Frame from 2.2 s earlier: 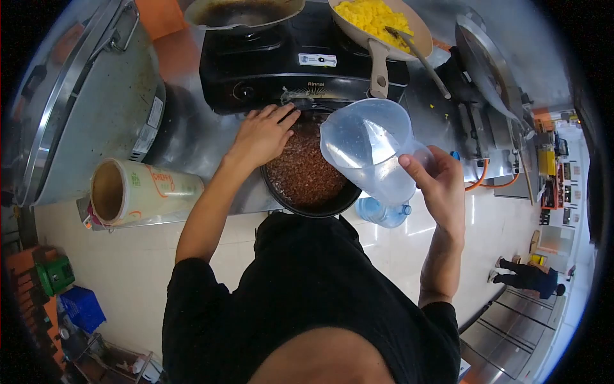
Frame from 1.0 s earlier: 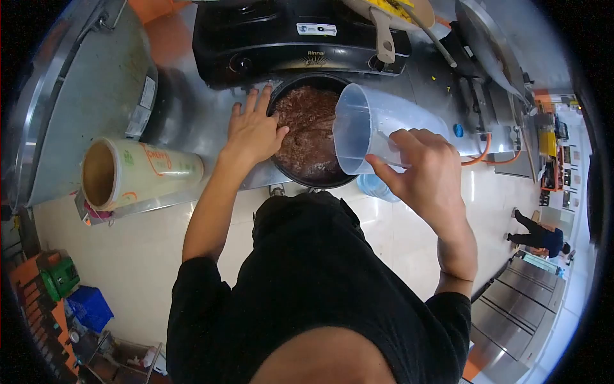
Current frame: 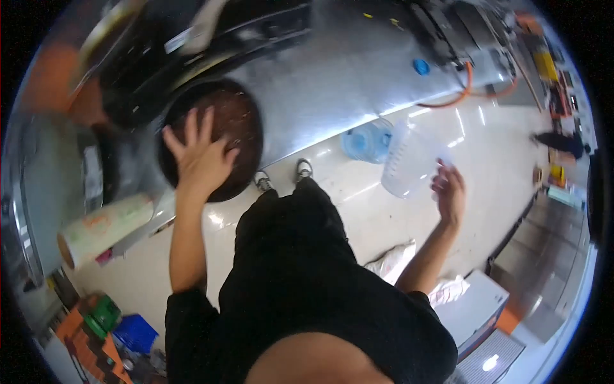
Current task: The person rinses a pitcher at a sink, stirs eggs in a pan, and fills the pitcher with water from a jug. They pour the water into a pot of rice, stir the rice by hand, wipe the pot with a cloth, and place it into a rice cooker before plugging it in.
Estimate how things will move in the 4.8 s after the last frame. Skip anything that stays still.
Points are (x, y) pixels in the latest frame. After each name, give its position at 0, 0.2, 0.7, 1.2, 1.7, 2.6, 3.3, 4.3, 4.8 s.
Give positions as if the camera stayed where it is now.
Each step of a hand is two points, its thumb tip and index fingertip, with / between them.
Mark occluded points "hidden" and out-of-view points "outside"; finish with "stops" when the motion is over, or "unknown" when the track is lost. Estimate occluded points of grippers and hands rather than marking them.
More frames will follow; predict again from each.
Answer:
clear plastic pitcher: (413, 163) (430, 160) (369, 137) hidden hidden hidden hidden hidden hidden
black stove knob: (285, 21) (285, 21) (285, 21) (285, 21) (285, 21) (270, 26) (260, 22) stops
left hand: (233, 148)/(225, 134) (245, 140)/(239, 123) (184, 173)/(167, 172) (189, 183)/(172, 170) (182, 184)/(171, 168) (161, 59)/(155, 55) (213, 2)/(221, 1) (221, 2)/(220, 2) (219, 3)/(220, 2)
right hand: (447, 165)/(440, 161) (413, 149)/(413, 147) (371, 142)/(373, 141) (233, 124)/(241, 107) (190, 139)/(192, 127) (270, 30)/(271, 23) outside outside outside

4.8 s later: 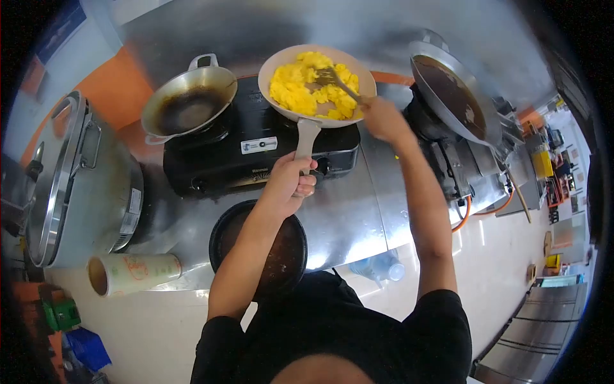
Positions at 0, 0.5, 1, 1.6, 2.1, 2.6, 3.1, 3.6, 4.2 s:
spatula: (342, 85) (350, 106) (315, 83) (327, 92) (339, 87) (345, 81) (355, 89) (366, 93) (339, 70)
right hand: (364, 110)/(358, 104) (396, 109)/(366, 99) (347, 102)/(337, 93) (358, 107)/(343, 97) (369, 103)/(355, 92) (375, 100)/(366, 90) (394, 98)/(368, 84) (415, 104)/(385, 92) (362, 87)/(357, 82)

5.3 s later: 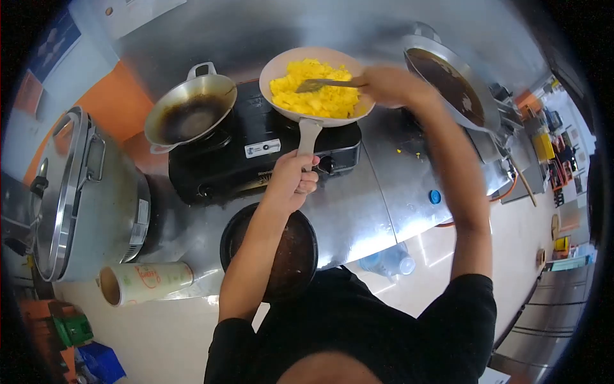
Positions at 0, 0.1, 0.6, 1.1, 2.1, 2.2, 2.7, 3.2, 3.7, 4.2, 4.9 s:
beige frying pan with scrambled eggs: (317, 86) (317, 86) (318, 87) (317, 86) (311, 88) (309, 99) stops
spatula: (331, 84) (346, 82) (357, 76) (344, 65) (333, 106) (335, 111) (251, 200) (251, 200) (251, 200) hidden hidden
magenta cloth: hidden hidden hidden hidden hidden hidden (114, 289) (110, 284) (92, 318) (251, 325) (311, 231)
left hand: (312, 156)/(311, 154) (312, 156)/(311, 154) (311, 155)/(312, 154) (310, 155)/(310, 154) (315, 166)/(313, 164) (289, 221)/(281, 209) (147, 318)/(143, 318) (94, 275)/(91, 273) (88, 322)/(82, 318) (239, 337)/(241, 330) (236, 276)/(220, 250)
right hand: (366, 91)/(356, 88) (380, 88)/(365, 84) (398, 84)/(382, 76) (371, 79)/(365, 75) (361, 115)/(361, 106) (360, 119)/(361, 106) (311, 242)/(312, 239) (219, 349)/(215, 349) (177, 353)/(175, 349) (280, 317)/(281, 311) (296, 231)/(289, 221)

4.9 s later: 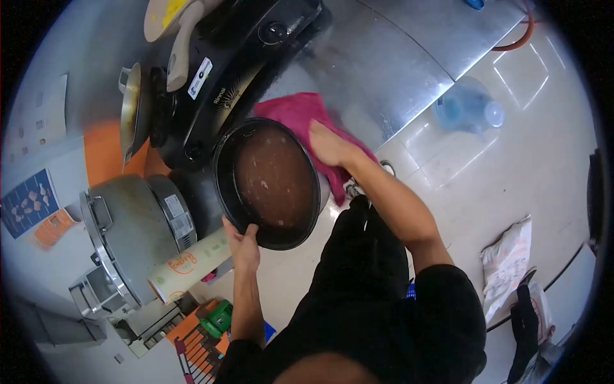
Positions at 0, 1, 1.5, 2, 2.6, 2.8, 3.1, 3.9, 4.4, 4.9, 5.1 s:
black inner pot of rice: (268, 183) (270, 182) (268, 187) (265, 191) (260, 230) (264, 241) (283, 252) (319, 242) (541, 204) hidden hidden
magenta cloth: (307, 125) (310, 123) (283, 122) (319, 159) (334, 200) (340, 217) (283, 177) (317, 124) (499, 154) hidden hidden
left hand: (255, 224)/(231, 205) (232, 198)/(210, 186) (234, 202)/(220, 184) (283, 240)/(276, 222) (264, 282)/(256, 252) (266, 291)/(257, 264) (283, 302)/(275, 277) (299, 291)/(288, 262) (511, 250)/(505, 215) unknown
right hand: (296, 134)/(285, 126) (301, 137)/(295, 133) (267, 124)/(259, 123) (314, 175)/(304, 155) (289, 185)/(265, 197) (337, 193)/(313, 199) (293, 192)/(274, 201) (335, 93)/(342, 77) (559, 228)/(562, 181) unknown

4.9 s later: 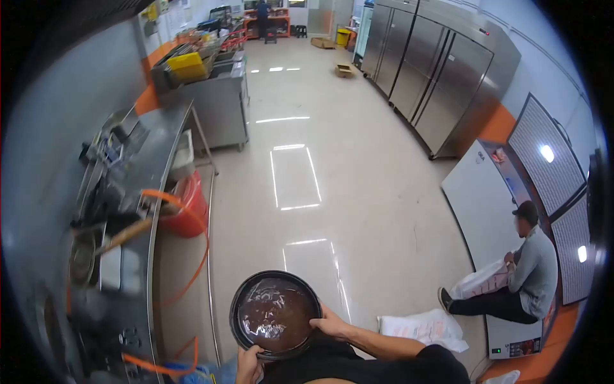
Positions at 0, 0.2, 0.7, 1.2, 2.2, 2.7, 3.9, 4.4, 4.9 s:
black inner pot of rice: (275, 315) (295, 220) (308, 105) (315, 64) (318, 37) (317, 30) (334, 23) (340, 20) (344, 22)
left hand: (260, 345)/(254, 329) (275, 245)/(269, 234) (297, 109)/(292, 108) (307, 63)/(306, 65) (314, 38)/(312, 39) (315, 30)/(313, 31) (332, 22)/(331, 23) (337, 20)/(336, 21) (341, 21)/(341, 22)
right hand: (311, 321)/(306, 295) (323, 233)/(320, 216) (323, 110)/(322, 107) (324, 68)/(324, 67) (325, 36)/(324, 38) (343, 63)/(344, 65) (351, 20)/(352, 20) (362, 21)/(363, 21) (361, 19)/(363, 19)

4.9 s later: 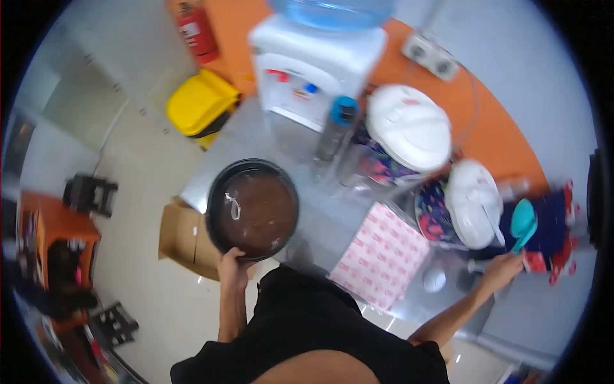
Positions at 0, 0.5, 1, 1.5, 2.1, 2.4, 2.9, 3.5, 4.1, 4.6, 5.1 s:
black inner pot of rice: (252, 210) (257, 206) (255, 205) (253, 205) (253, 205) (253, 205) (253, 205) (250, 206) (253, 205) (259, 210) (356, 175)
teal rice scoop: (523, 224) (503, 272) (468, 252) stops
gray power plug with cord: (444, 66) (444, 66) (444, 66) (444, 66) (444, 66) (441, 66) (448, 74) (431, 190) (384, 302) stops
large rice cooker's white lid: (409, 127) (409, 127) (409, 127) (409, 127) (409, 127) (409, 127) (409, 127) (409, 127) (410, 125) (454, 104) (496, 122)
left hand: (241, 251)/(238, 236) (244, 244)/(231, 222) (241, 243)/(231, 224) (239, 245)/(231, 224) (239, 244)/(230, 224) (242, 243)/(231, 224) (244, 243)/(235, 223) (241, 245)/(236, 228) (241, 242)/(231, 223) (243, 254)/(232, 231) (300, 216)/(295, 177)
right hand: (512, 248)/(522, 244) (482, 286)/(490, 285) (488, 252)/(498, 251) (400, 122)/(385, 106) (406, 120)/(392, 104) (440, 65)/(444, 69) (447, 73)/(451, 79) (495, 263)/(488, 240) (413, 125)/(406, 107) (466, 87)/(463, 74) (490, 155)/(483, 148)

